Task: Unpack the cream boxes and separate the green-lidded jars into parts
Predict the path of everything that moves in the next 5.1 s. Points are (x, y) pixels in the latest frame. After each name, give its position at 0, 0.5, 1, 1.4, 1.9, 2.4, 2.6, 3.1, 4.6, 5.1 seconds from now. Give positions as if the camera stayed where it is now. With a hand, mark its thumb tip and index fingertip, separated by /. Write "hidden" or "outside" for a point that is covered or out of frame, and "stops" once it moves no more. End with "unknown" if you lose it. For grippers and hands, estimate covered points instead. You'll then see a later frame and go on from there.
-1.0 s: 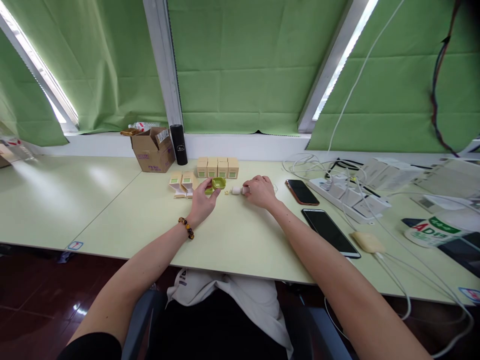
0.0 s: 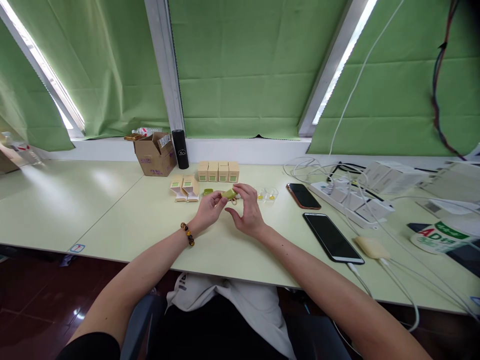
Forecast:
left hand: (228, 198)/(231, 197) (224, 195)/(235, 212) (226, 199)/(227, 191) (225, 197)/(226, 196) (225, 199)/(226, 200) (225, 198)/(225, 196) (227, 203)/(225, 188) (231, 205)/(231, 192) stops
right hand: (229, 207)/(233, 188) (232, 205)/(230, 188) (232, 203)/(234, 189) (231, 204)/(232, 192) (230, 205)/(230, 193) (229, 204)/(229, 189) (232, 201)/(232, 185) (234, 205)/(230, 194) (236, 201)/(231, 203) (236, 202)/(231, 204)

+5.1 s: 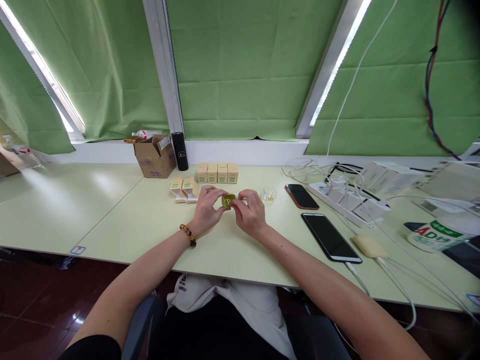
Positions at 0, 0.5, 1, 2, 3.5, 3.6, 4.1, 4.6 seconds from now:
green jar lid: (228, 201) (218, 191) (209, 185) (198, 176) (204, 194) stops
small gold lid ornament: (231, 202) (235, 200) (239, 195) (222, 195) (226, 197) stops
left hand: (229, 205)/(229, 194) (219, 196)/(216, 183) (203, 180)/(211, 188) (201, 180)/(198, 182) (205, 197)/(205, 202) (204, 196)/(204, 202) (208, 196)/(207, 198) (197, 192)/(204, 188)
right hand: (235, 203)/(230, 205) (240, 199)/(236, 200) (242, 195)/(240, 196) (226, 196)/(222, 195) (231, 210)/(223, 204) (231, 211)/(223, 206) (231, 212)/(224, 206) (231, 213)/(228, 213)

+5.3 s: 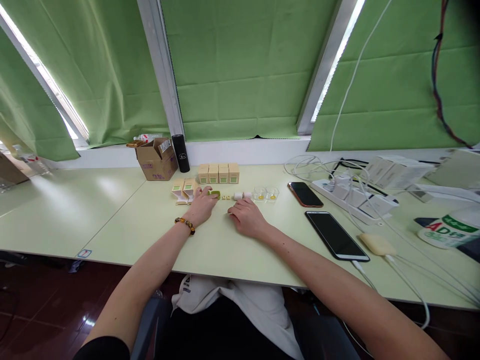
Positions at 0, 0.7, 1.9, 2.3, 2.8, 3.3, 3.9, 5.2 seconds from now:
beige cream box: (234, 175) (234, 175) (234, 175) (234, 175) (233, 176) (235, 174) (230, 207) (237, 205)
left hand: (211, 206)/(216, 207) (207, 203)/(215, 207) (203, 200)/(205, 203) unknown
right hand: (232, 214)/(230, 216) (232, 214)/(230, 216) (242, 199)/(239, 203) (249, 179)/(243, 173) (240, 180)/(238, 173) (240, 173)/(244, 165) (235, 213)/(237, 197) (247, 211)/(241, 198)

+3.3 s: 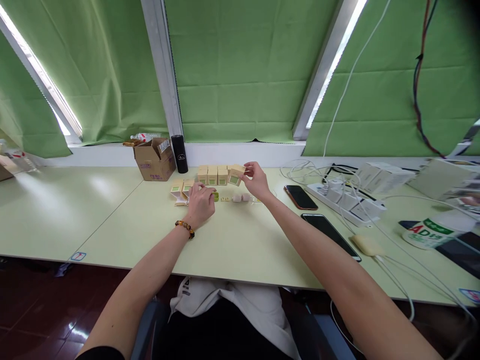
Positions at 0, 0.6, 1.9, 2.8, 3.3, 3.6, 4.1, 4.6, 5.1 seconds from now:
beige cream box: (235, 176) (231, 209) (238, 208) (228, 202) (231, 207) (234, 208) (236, 209) (232, 205) (235, 203)
left hand: (211, 196)/(216, 193) (219, 210)/(227, 196) (219, 209)/(226, 193) (225, 204)/(228, 193) (235, 217)/(235, 199) (236, 218)/(238, 200) (235, 219)/(239, 206) (231, 213)/(231, 195) (230, 211)/(235, 193)
right hand: (240, 175)/(244, 168) (235, 215)/(237, 199) (246, 213)/(241, 201) (247, 204)/(252, 190) (239, 208)/(242, 196) (239, 210)/(241, 195) (239, 216)/(239, 194) (251, 200)/(252, 189) (256, 203)/(244, 197)

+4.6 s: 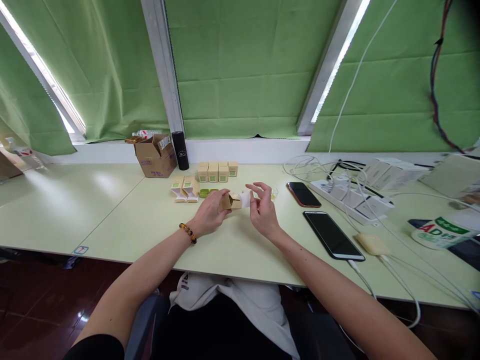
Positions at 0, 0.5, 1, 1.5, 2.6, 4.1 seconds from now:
beige cream box: (231, 201) (233, 200) (229, 198) (233, 198) (231, 196) (222, 185)
green-lidded jar: hidden hidden (232, 200) (237, 203) (235, 221) (242, 208)
left hand: (230, 210)/(230, 192) (229, 207)/(234, 189) (228, 205)/(232, 186) (230, 206)/(241, 190) (223, 203)/(237, 190) (219, 194)/(217, 177)
right hand: (251, 197)/(252, 185) (256, 200)/(244, 193) (242, 202)/(240, 200) (242, 198)/(244, 202) (235, 210)/(240, 213) (243, 200)/(244, 204)

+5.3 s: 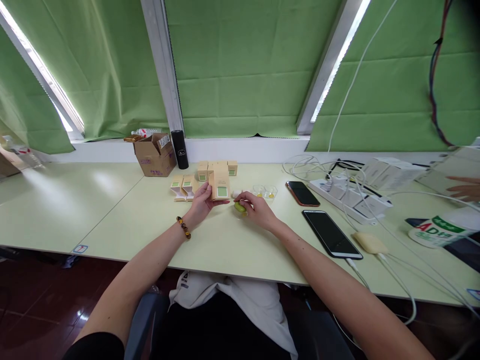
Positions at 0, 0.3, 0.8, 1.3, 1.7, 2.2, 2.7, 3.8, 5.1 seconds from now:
beige cream box: (220, 184) (219, 185) (225, 187) (231, 183) (230, 182) (232, 183) (233, 184) (229, 186) (185, 207)
left hand: (213, 185)/(219, 183) (212, 185)/(221, 183) (217, 188)/(221, 179) (225, 196)/(221, 178) (225, 196)/(221, 180) (227, 203)/(223, 180) (221, 194)/(224, 183) (225, 193)/(220, 191) (183, 211)/(173, 203)
right hand: (242, 201)/(236, 202) (240, 204)/(236, 201) (231, 193)/(227, 192) (236, 182)/(235, 185) (230, 190)/(234, 186) (234, 188)/(233, 188) (234, 187)/(234, 185) (231, 192)/(235, 185) (247, 194)/(247, 189)

